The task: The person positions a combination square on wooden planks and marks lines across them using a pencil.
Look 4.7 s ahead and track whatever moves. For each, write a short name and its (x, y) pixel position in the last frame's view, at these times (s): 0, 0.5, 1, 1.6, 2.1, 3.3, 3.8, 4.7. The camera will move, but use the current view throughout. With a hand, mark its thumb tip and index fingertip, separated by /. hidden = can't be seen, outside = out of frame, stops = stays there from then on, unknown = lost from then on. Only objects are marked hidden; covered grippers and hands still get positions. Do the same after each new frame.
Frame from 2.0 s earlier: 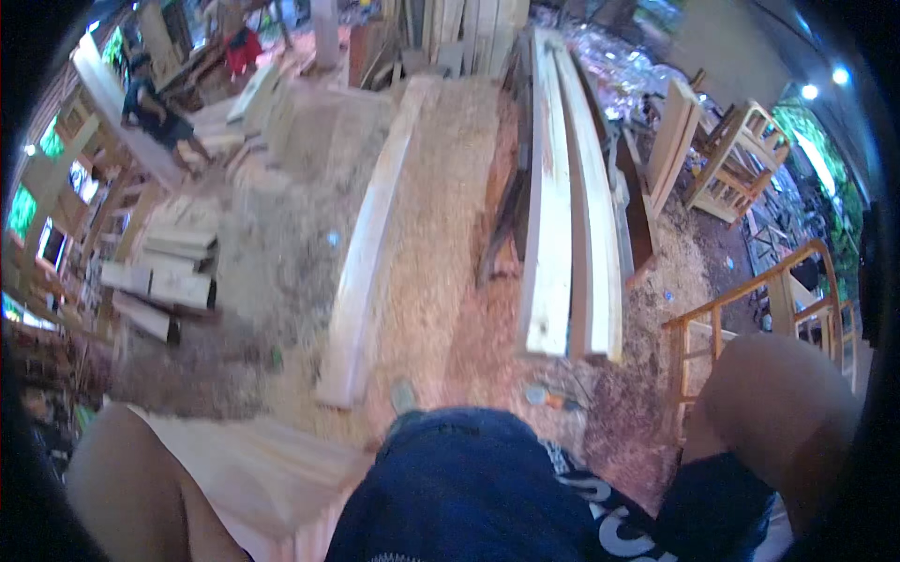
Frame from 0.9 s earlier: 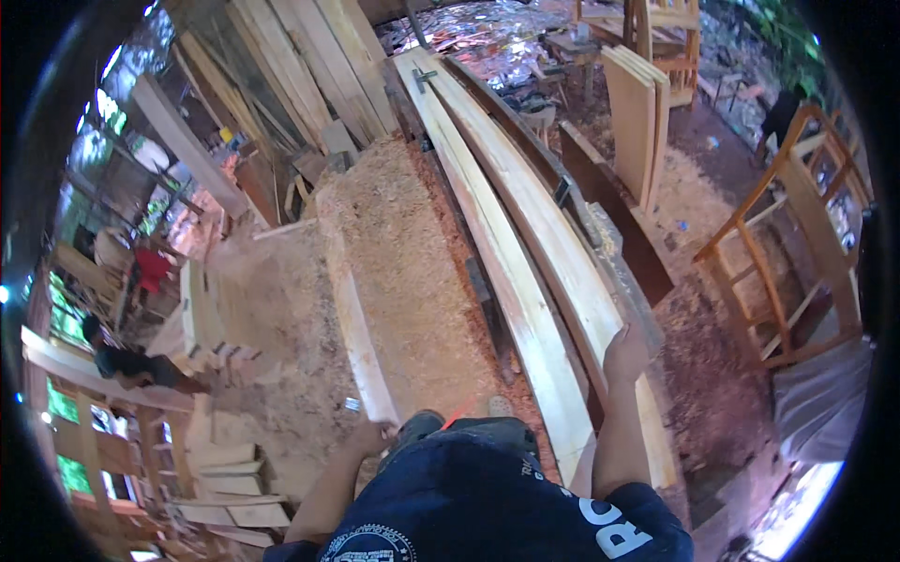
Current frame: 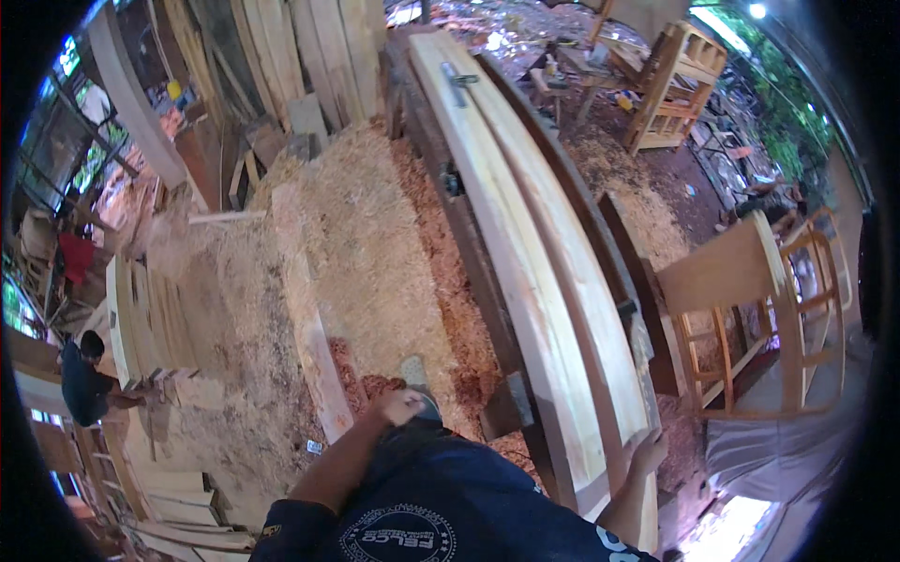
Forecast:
left hand: (416, 406)/(415, 401) (273, 317)/(277, 318) (300, 306)/(304, 307) (324, 168)/(322, 180) (390, 75)/(391, 77) (414, 73)/(430, 65) stops
right hand: (655, 418)/(653, 423) (527, 277)/(534, 279) (461, 183)/(467, 183) (458, 174)/(477, 166) (411, 166)/(426, 173) (341, 157)/(341, 170) (340, 172)/(339, 186) (338, 184)/(333, 195)

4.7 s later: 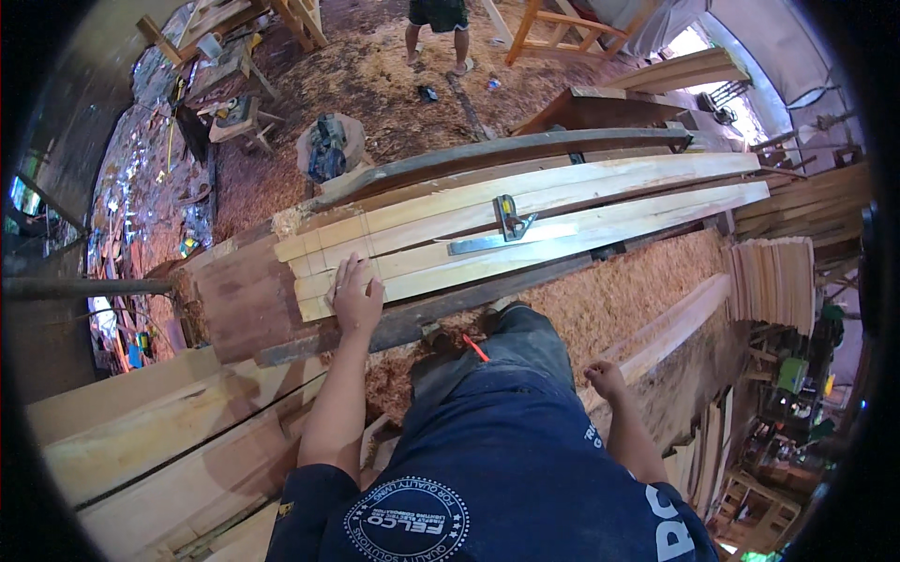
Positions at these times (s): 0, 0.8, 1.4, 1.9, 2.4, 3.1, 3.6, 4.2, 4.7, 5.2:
metal combination square: (512, 232) (512, 232) (474, 221) (408, 201) (386, 206) (378, 195) (402, 209) (408, 202) stops
left hand: (374, 276)/(363, 256) (471, 264)/(461, 237) (435, 245)/(429, 235) (365, 227)/(359, 213) (356, 224)/(351, 211) (347, 219)/(331, 206) (361, 229)/(352, 215) (364, 227)/(358, 211) (360, 229)/(349, 220) (355, 230)/(342, 223)
right hand: (584, 364)/(587, 367) (579, 258)/(583, 240) (541, 217)/(544, 211) (475, 192)/(475, 190) (469, 194)/(466, 188) (497, 220)/(503, 217) (520, 223)/(524, 217) (478, 192)/(477, 186) stops

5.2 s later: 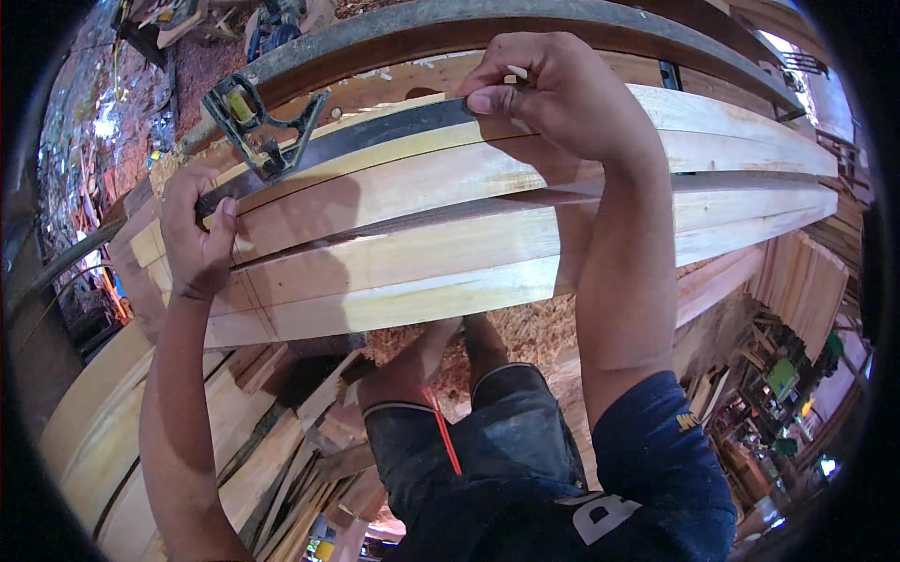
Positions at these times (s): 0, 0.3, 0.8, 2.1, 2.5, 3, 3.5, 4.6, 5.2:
yellow pencil: (516, 73) (515, 76) (617, 27) hidden (604, 19) (618, 21) hidden (600, 27) (604, 28)
right hand: (472, 96)/(475, 90) (471, 96)/(474, 88) outside outside outside outside (564, 0)/(579, 0) (542, 5)/(558, 7) (543, 1)/(557, 2)

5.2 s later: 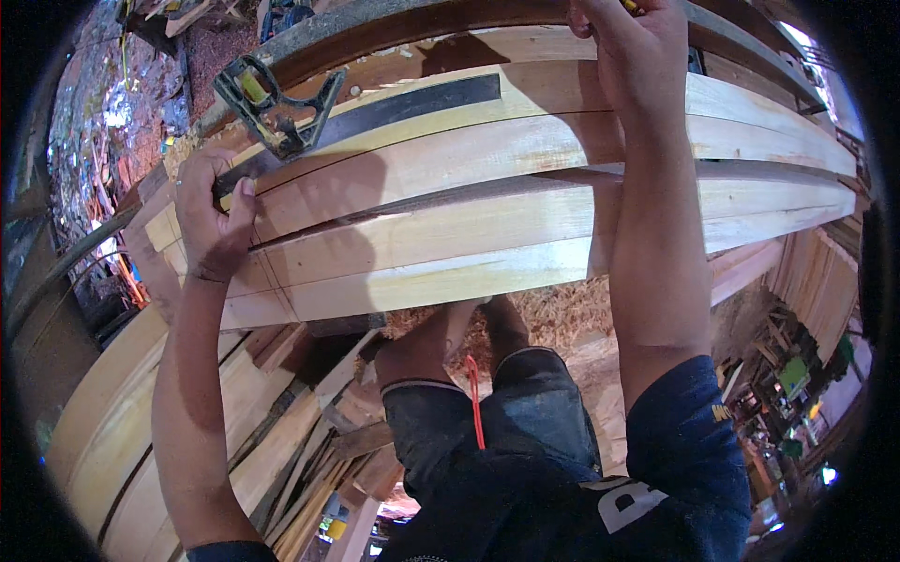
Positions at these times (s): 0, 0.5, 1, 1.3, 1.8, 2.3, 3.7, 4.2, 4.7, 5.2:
yellow pencil: (630, 7) (582, 104) (584, 77) (553, 93) (541, 116) (539, 116) (528, 138) (571, 93) (518, 125) (518, 120)
right hand: outside (551, 103)/(559, 97) (562, 74)/(584, 80) (539, 101)/(547, 97) (519, 122)/(537, 112) (516, 123)/(531, 111) (511, 143)/(528, 134) (547, 89)/(562, 86) (494, 135)/(512, 119) (496, 132)/(511, 118)

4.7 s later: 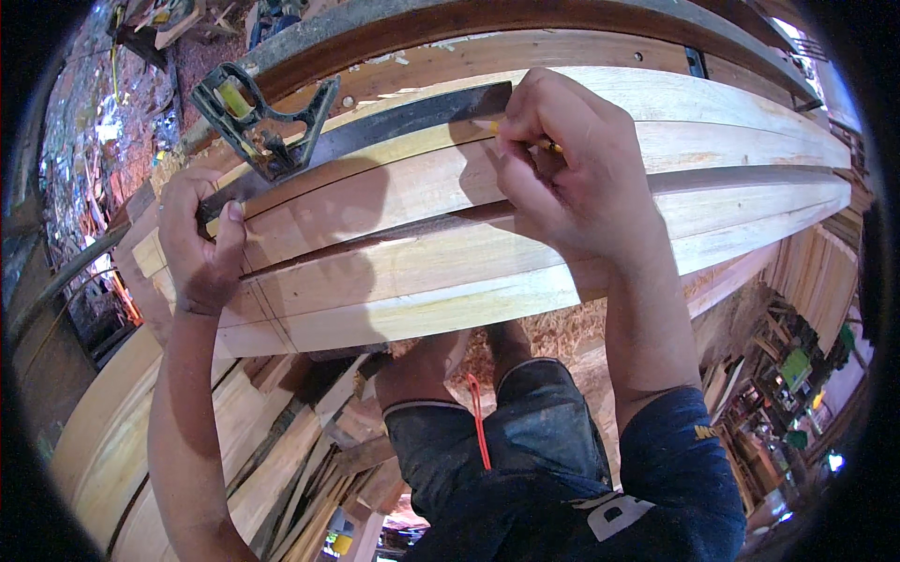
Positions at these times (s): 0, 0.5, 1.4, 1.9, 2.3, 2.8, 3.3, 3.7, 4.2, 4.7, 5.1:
metal combination square: (314, 146) (317, 145) (321, 143) (322, 145) (323, 144) (324, 142) (326, 141) (324, 142) (325, 145) (332, 139) (332, 140)
yellow pencil: (532, 139) (531, 134) (544, 138) (538, 118) (545, 102) (524, 124) (559, 100) (557, 62) (554, 68) (494, 129) (516, 120)
right hand: (505, 150)/(525, 133) (507, 147)/(524, 131) (530, 150)/(544, 140) (535, 130)/(541, 122) (538, 113)/(545, 103) (518, 134)/(527, 125) (540, 106)/(551, 91) (539, 88)/(523, 60) (525, 95)/(513, 68) (477, 150)/(472, 117) (502, 131)/(503, 120)

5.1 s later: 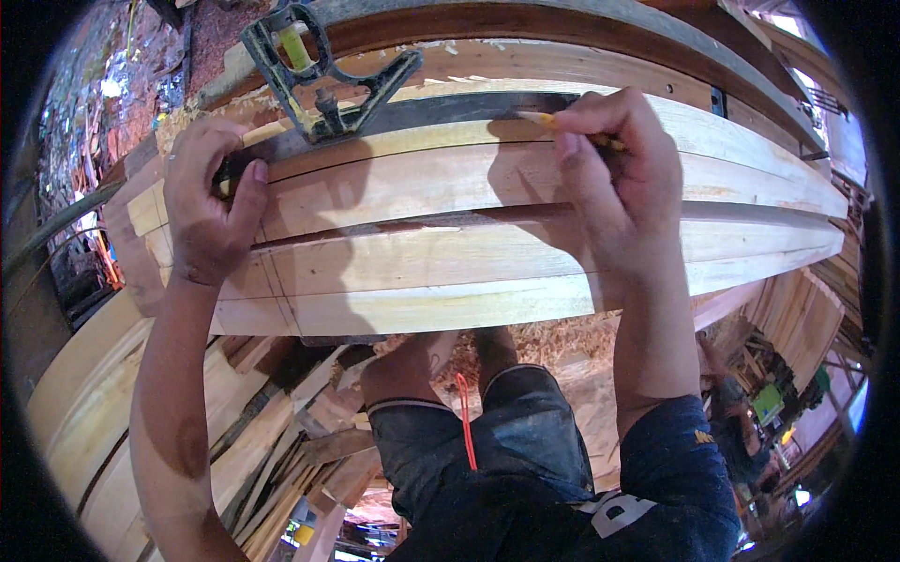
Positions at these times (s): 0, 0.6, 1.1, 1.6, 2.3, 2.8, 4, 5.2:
yellow pencil: (574, 129) (568, 142) (562, 140) (571, 142) (552, 125) (526, 133) (526, 147) (538, 131)
right hand: (558, 136)/(562, 127) (546, 156)/(568, 142) (545, 160)/(562, 144) (554, 154)/(573, 138) (550, 132)/(547, 109) (518, 151)/(537, 141) (527, 164)/(549, 157) (532, 150)/(548, 144)

